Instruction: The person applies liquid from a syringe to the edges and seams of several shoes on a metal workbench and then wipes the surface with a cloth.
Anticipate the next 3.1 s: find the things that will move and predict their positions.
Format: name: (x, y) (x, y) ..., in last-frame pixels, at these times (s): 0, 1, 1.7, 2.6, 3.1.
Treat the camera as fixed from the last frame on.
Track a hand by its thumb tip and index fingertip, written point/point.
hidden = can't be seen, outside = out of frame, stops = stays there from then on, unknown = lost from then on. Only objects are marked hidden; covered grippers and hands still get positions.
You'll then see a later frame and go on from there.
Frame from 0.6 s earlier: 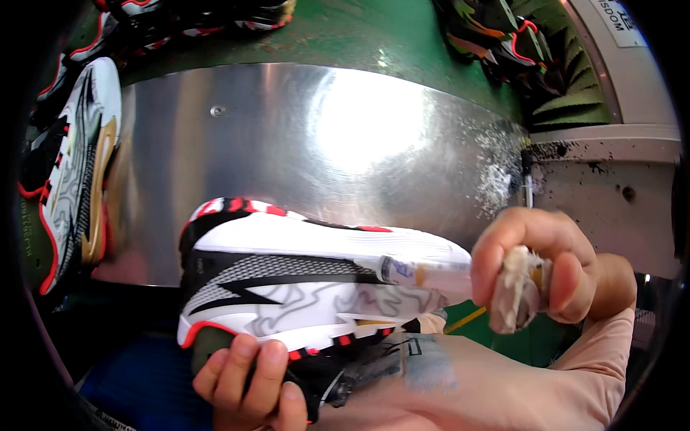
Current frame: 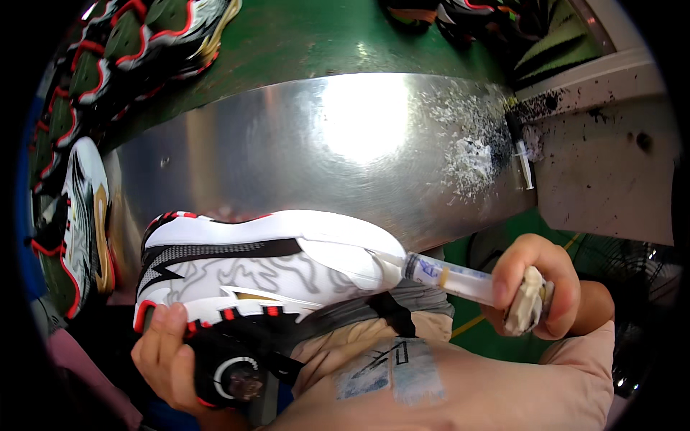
white and black sneaker with red trim: (264, 275) (251, 91) (474, 16) stops
clear plastic syringe: (458, 280) (495, 161) (525, 245) (494, 233) (480, 279)
small white cloth wad: (527, 300) (502, 202) (528, 264) (504, 204) (492, 147)
left hand: (226, 356)/(178, 343) (198, 83)/(158, 44) (519, 142)/(514, 134) (498, 194)/(496, 195) (496, 151)/(498, 142)
right hand: (579, 298)/(470, 286) (513, 229)/(489, 190) (518, 255)/(525, 233) (482, 246)/(482, 231) (472, 267)/(477, 274)

